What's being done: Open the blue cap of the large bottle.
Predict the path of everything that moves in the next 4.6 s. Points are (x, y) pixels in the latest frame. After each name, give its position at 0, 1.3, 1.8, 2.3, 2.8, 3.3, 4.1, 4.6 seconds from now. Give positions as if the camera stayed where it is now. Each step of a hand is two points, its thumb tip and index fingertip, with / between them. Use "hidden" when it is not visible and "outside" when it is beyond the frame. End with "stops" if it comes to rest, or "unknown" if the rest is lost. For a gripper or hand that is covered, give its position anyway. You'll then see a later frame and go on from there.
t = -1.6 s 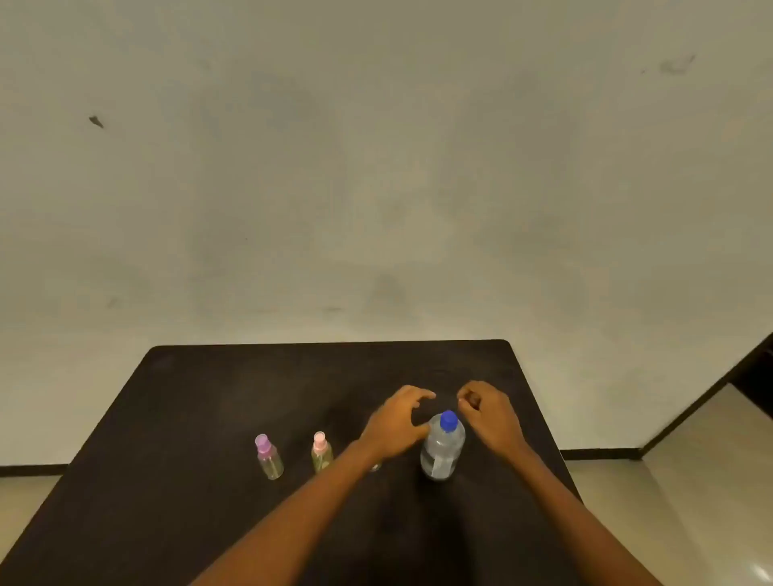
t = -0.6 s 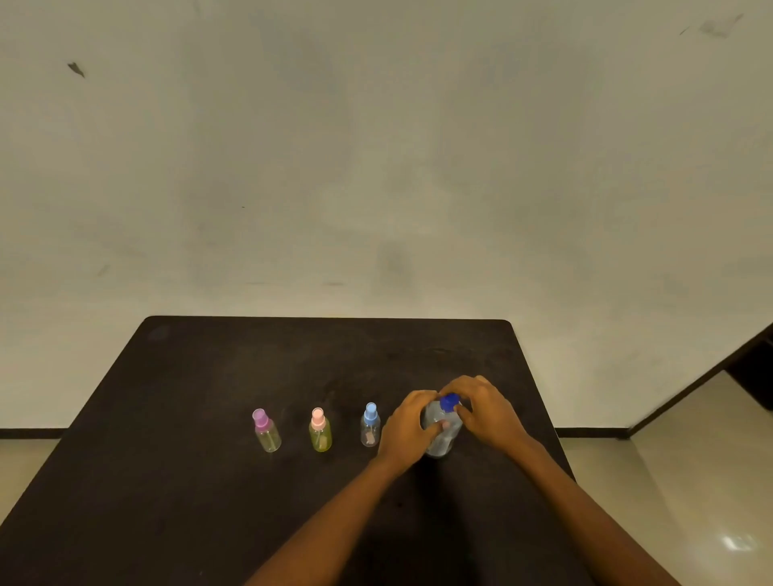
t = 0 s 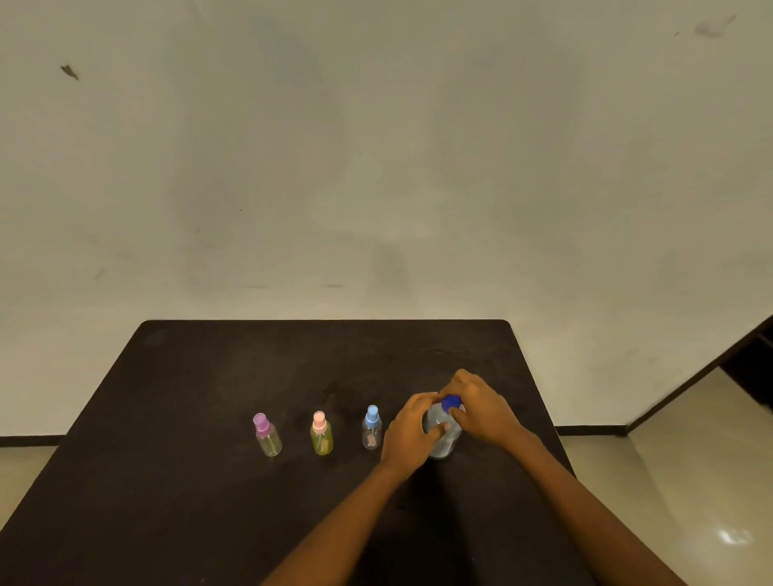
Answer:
dark blue bottle cap: (452, 402) (452, 401) (452, 399) (450, 402) (451, 398) (452, 402) (451, 400) (486, 391)
right hand: (445, 404)/(437, 392) (447, 404)/(439, 393) (444, 401)/(444, 393) (440, 393)/(452, 388) (434, 398)/(444, 384) (451, 404)/(439, 393) (432, 401)/(445, 389) (468, 400)/(478, 398)

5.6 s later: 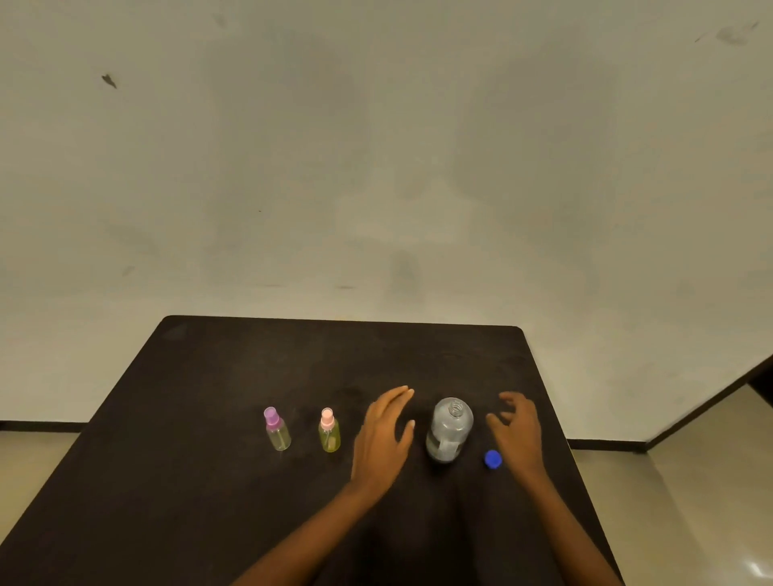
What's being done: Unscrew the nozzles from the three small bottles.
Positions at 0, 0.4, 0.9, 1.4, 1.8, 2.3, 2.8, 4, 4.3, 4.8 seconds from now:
light blue spray nozzle: (380, 414) (380, 415) (363, 396) (361, 374) (367, 378) (367, 368) (364, 371) stops
left hand: (411, 419)/(409, 384) (386, 425)/(384, 403) (373, 406)/(372, 398) (369, 391)/(374, 375) (378, 396)/(368, 376) (375, 388)/(356, 340) (376, 372)/(338, 331) (366, 360)/(346, 327) (375, 386)/(336, 328) (374, 391)/(340, 331)
right hand: (489, 417)/(500, 396) (421, 407)/(416, 394) (388, 440)/(400, 397) (372, 443)/(377, 416) (370, 445)/(383, 418) (363, 445)/(375, 419) stops

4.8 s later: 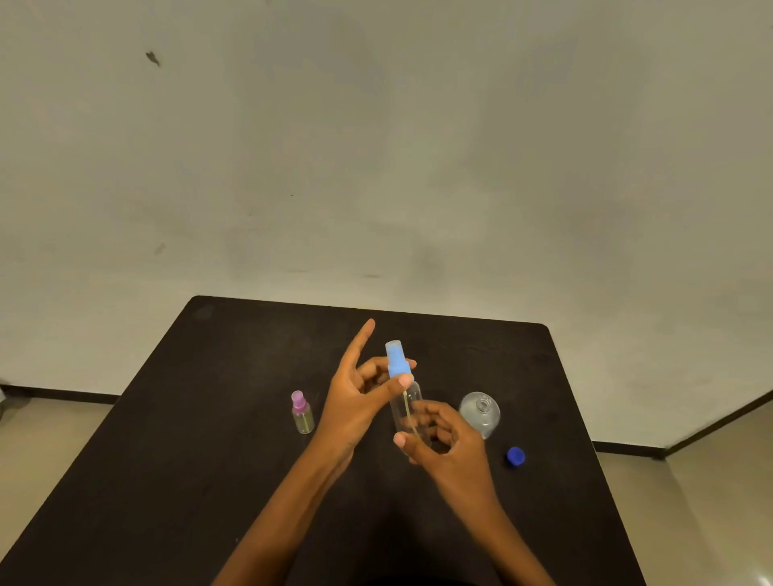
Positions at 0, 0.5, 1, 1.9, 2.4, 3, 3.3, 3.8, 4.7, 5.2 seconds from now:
light blue spray nozzle: (397, 360) (400, 360) (401, 359) (386, 350) (279, 345) (263, 459) stops
small clear bottle: (409, 412) (408, 414) (408, 413) (403, 409) (419, 402) (405, 420) (404, 421) (400, 429) stops
pink spray nozzle: hidden hidden hidden hidden (354, 405) (354, 405) (354, 405) (354, 405) (390, 360) (402, 353)
small yellow bottle: hidden hidden (355, 426) (355, 426) (355, 426) (355, 426) (355, 426) (355, 426) (390, 415) (418, 419)
left hand: (411, 381)/(377, 319) (398, 374)/(373, 320) (396, 368)/(377, 322) (390, 367)/(361, 321) (285, 358)/(270, 344) (275, 471)/(266, 467) (277, 468)/(265, 464) (247, 449)/(252, 457) (365, 362)/(381, 348) (400, 354)/(424, 343)
right hand: (393, 438)/(408, 406) (393, 439)/(407, 406) (393, 438)/(407, 407) (391, 441)/(402, 408) (406, 427)/(414, 406) (407, 435)/(410, 426) (405, 444)/(412, 423) (365, 444)/(371, 427) (371, 396)/(380, 379) (396, 394)/(389, 381)

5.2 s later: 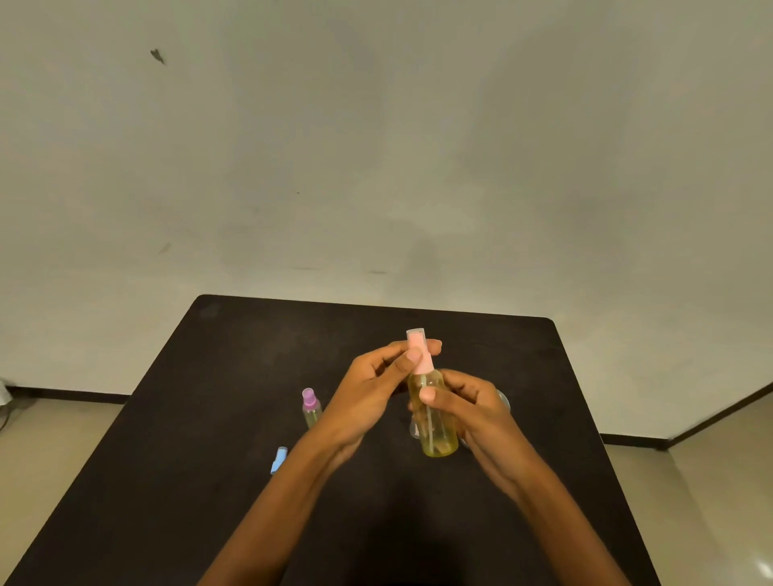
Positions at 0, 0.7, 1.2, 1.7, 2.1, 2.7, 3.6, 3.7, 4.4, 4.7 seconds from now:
small yellow bottle: (434, 416) (433, 420) (433, 419) (430, 423) (430, 422) (429, 421) (430, 426) (428, 426) (425, 426) (422, 428)
left hand: (418, 352)/(439, 340) (433, 363)/(425, 359) (421, 368)/(431, 350) (441, 377)/(419, 355) (438, 374)/(424, 354) (429, 371)/(427, 354) (433, 371)/(428, 355) (417, 370)/(436, 356) (409, 375)/(426, 356) (411, 371)/(421, 356)
right hand: (414, 391)/(406, 379) (405, 407)/(421, 382) (412, 407)/(419, 381) (400, 412)/(423, 388) (406, 410)/(422, 384) (409, 411)/(418, 383) (404, 413)/(417, 388) (404, 414)/(417, 389) (402, 415)/(412, 390) (399, 416)/(411, 391)

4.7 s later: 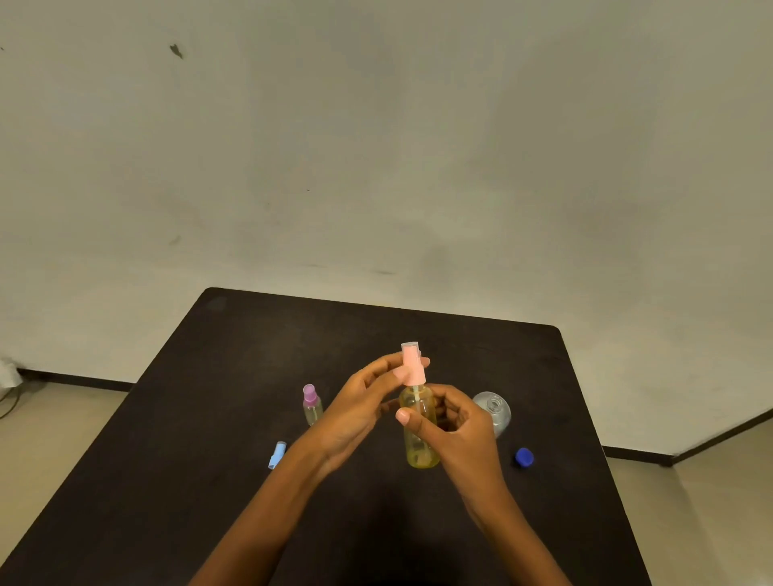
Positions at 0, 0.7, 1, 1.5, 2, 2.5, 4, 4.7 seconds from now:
pink spray nozzle: (413, 364) (330, 318) (258, 356) (253, 439) stops
small yellow bottle: (419, 428) (396, 436) (394, 395) (372, 416) (374, 425) stops
purple spray nozzle: (309, 394) (309, 394) (309, 394) (309, 394) (309, 394) (309, 395) (403, 358) (416, 356)
small pale tinted bottle: (314, 412) (314, 412) (314, 412) (314, 412) (314, 412) (308, 411) (415, 420) (427, 418)
left hand: (411, 370)/(422, 357) (332, 328)/(343, 329) (262, 361)/(263, 368) (260, 446)/(246, 456) (261, 439)/(245, 457) (237, 436)/(231, 464) (409, 368)/(422, 353) (431, 377)/(419, 350)
right hand: (397, 415)/(410, 390) (368, 429)/(381, 406) (381, 392)/(393, 369) (363, 420)/(364, 406) (350, 411)/(361, 371) (304, 409)/(311, 393) (404, 416)/(401, 382) (409, 416)/(419, 382)

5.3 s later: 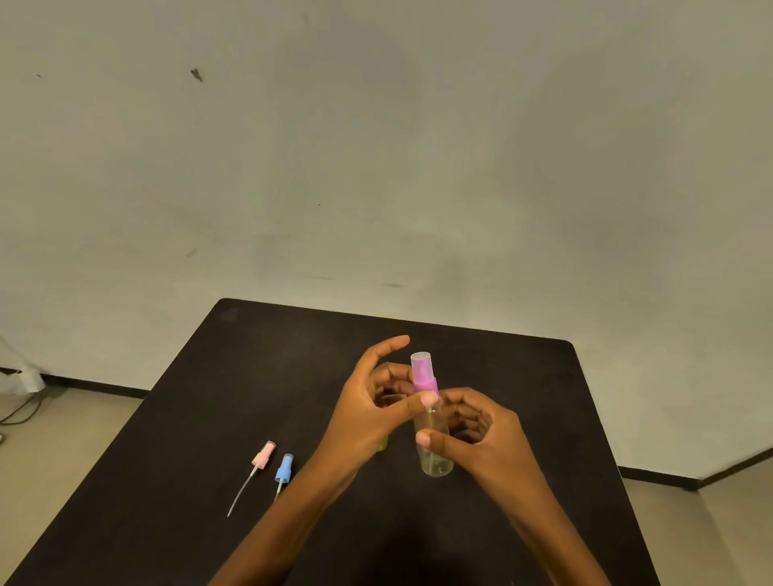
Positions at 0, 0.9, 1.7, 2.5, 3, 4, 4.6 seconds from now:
purple spray nozzle: (424, 373) (418, 375) (428, 378) (427, 376) (416, 381) (300, 454) (305, 468)
small pale tinted bottle: (432, 437) (427, 442) (433, 439) (432, 440) (423, 442) (343, 435) (328, 432)
left hand: (433, 400)/(414, 341) (438, 397)/(406, 326) (416, 392)/(402, 328) (441, 409)/(395, 326) (423, 401)/(395, 327) (308, 467)/(309, 440) (310, 478)/(314, 452)
right hand: (415, 434)/(425, 397) (410, 442)/(421, 406) (417, 441)/(424, 404) (417, 440)/(424, 403) (406, 441)/(418, 407) (338, 446)/(341, 427) (327, 437)/(325, 423)

